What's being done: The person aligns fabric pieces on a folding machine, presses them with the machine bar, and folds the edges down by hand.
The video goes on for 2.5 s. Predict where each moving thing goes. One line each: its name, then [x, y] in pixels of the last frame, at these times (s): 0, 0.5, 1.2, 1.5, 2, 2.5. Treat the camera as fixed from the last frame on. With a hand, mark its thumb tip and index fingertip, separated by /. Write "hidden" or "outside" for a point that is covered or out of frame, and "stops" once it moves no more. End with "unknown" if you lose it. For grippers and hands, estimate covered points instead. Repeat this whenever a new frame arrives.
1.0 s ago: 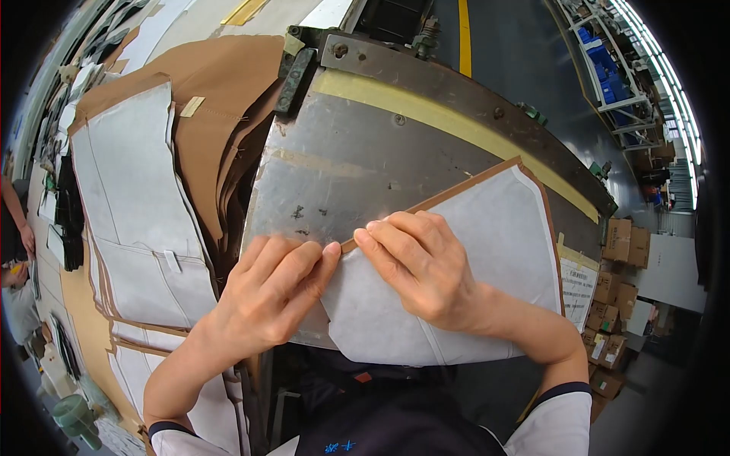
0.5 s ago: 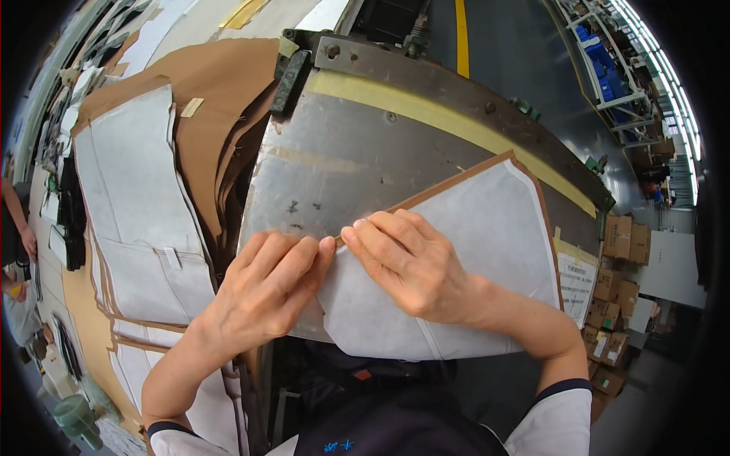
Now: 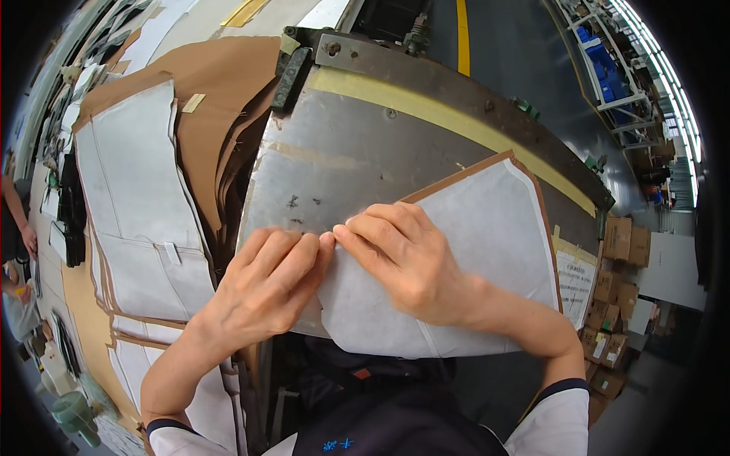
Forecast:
left hand: [308, 264]/[329, 237] [295, 268]/[310, 238] [298, 269]/[313, 241] [301, 269]/[315, 245] [302, 272]/[316, 246] [293, 263]/[304, 247]

